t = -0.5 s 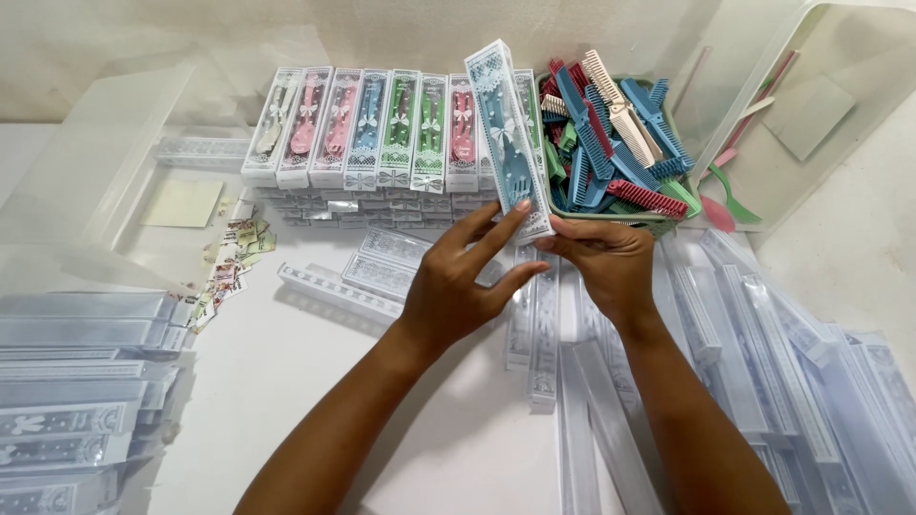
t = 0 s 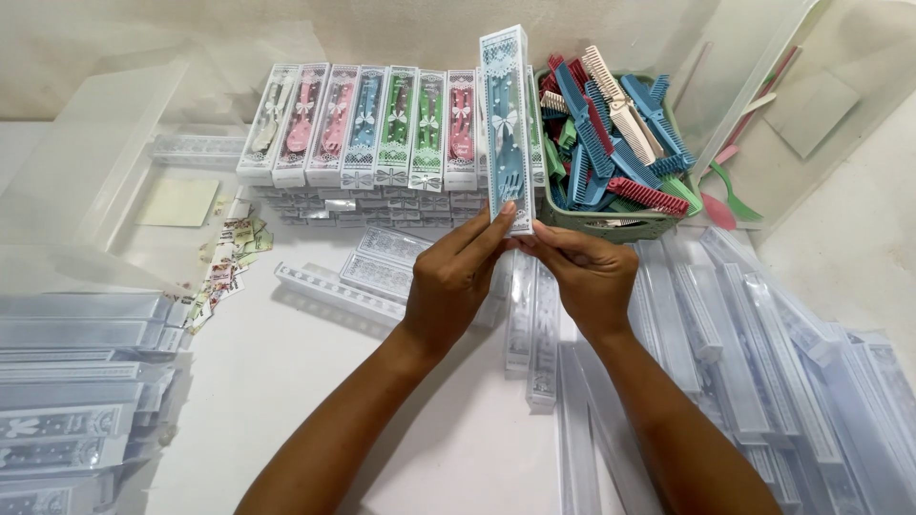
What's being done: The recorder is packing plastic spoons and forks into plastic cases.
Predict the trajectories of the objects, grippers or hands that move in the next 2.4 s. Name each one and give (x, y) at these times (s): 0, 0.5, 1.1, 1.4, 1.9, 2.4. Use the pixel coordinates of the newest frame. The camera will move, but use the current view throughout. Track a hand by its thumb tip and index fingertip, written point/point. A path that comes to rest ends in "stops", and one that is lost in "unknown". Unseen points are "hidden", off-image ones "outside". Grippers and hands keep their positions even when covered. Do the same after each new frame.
clear case with blue cutlery: (507, 132) (523, 114) (530, 115) stops
empty clear plastic case: (341, 293) (341, 293) (341, 293) (341, 293) (351, 303) (444, 243)
left hand: (506, 240)/(513, 205) (512, 195)/(521, 167) (535, 177)/(533, 145) (493, 223)/(492, 208) (386, 356)/(394, 308) (504, 269)/(512, 216)
right hand: (534, 242)/(536, 224) (581, 202)/(579, 178) (639, 184)/(629, 168) (638, 185)/(630, 170) (630, 187)/(622, 172) (535, 259)/(524, 225)

